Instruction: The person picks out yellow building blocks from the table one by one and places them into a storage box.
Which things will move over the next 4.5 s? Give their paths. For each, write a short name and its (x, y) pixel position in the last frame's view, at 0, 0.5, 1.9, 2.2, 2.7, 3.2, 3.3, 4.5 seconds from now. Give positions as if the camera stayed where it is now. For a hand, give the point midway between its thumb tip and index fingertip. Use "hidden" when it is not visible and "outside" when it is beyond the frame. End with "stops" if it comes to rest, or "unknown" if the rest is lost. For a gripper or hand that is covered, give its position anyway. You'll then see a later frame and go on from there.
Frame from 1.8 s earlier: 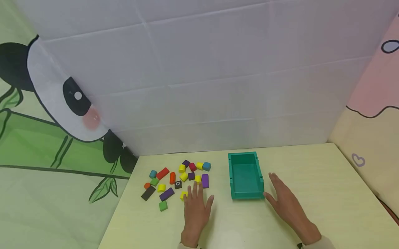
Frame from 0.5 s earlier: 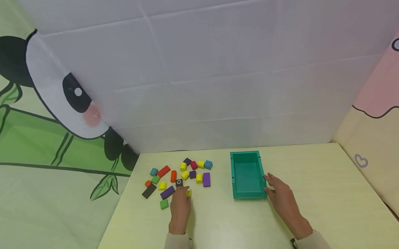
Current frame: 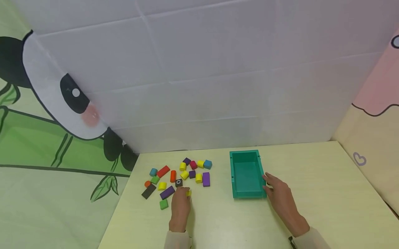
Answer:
yellow cube block: (188, 193) (189, 193) (208, 190) (215, 188) (225, 186) (231, 184) (232, 184) (244, 181)
left hand: (184, 192) (183, 192) (203, 190) (210, 187) (220, 185) (225, 183) (226, 183) (238, 180)

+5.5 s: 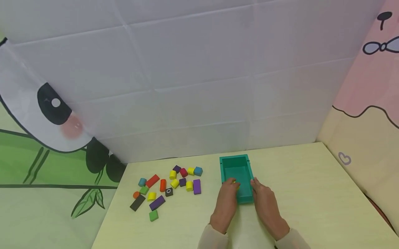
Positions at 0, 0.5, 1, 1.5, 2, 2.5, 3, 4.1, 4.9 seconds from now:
left hand: (231, 187) (232, 186) (233, 188) (233, 188) (233, 189) (233, 188) (233, 187) (233, 186) (217, 181)

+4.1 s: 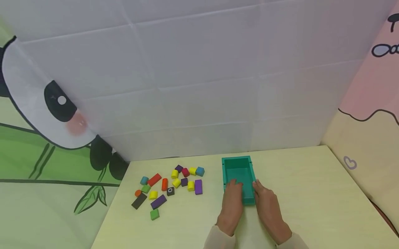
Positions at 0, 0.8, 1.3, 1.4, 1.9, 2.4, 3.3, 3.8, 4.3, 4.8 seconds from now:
yellow cylinder block: (191, 186) (191, 186) (191, 186) (191, 186) (191, 186) (192, 186) (192, 187) (195, 185) (205, 183) (213, 181)
left hand: (234, 188) (218, 182) (199, 181) (195, 181) (188, 183) (187, 184) (185, 184) (190, 184) (200, 182) (208, 180)

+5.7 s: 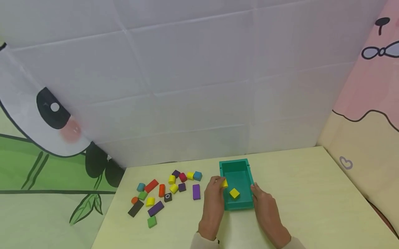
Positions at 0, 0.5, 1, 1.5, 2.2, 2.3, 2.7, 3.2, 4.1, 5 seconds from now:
yellow cylinder block: (225, 184) (236, 187) (242, 190) (247, 193) (249, 193) (249, 193) (249, 193) (249, 192) stops
left hand: (219, 183) (230, 186) (236, 188) (241, 190) (244, 189) (245, 189) (243, 190) (243, 190) (243, 189) (237, 188)

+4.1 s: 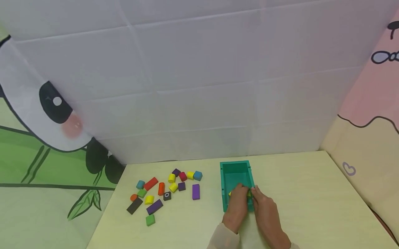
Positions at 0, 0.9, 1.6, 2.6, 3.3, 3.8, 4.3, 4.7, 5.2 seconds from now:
left hand: (243, 192) (237, 190) (227, 184) (198, 180) (181, 183) (174, 183) (170, 183) stops

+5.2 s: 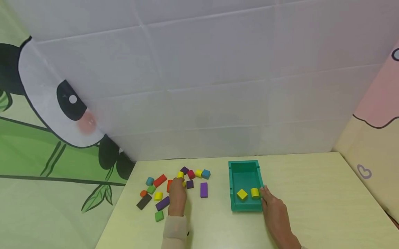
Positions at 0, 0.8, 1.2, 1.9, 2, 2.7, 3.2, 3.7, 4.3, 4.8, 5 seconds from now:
small yellow block: (184, 184) (185, 186) (185, 185) (204, 182) (208, 181) (228, 178) (237, 179) (244, 181) hidden hidden hidden
left hand: (177, 181) (179, 183) (179, 182) (199, 180) (202, 179) (221, 177) (229, 178) (236, 180) (238, 183) stops

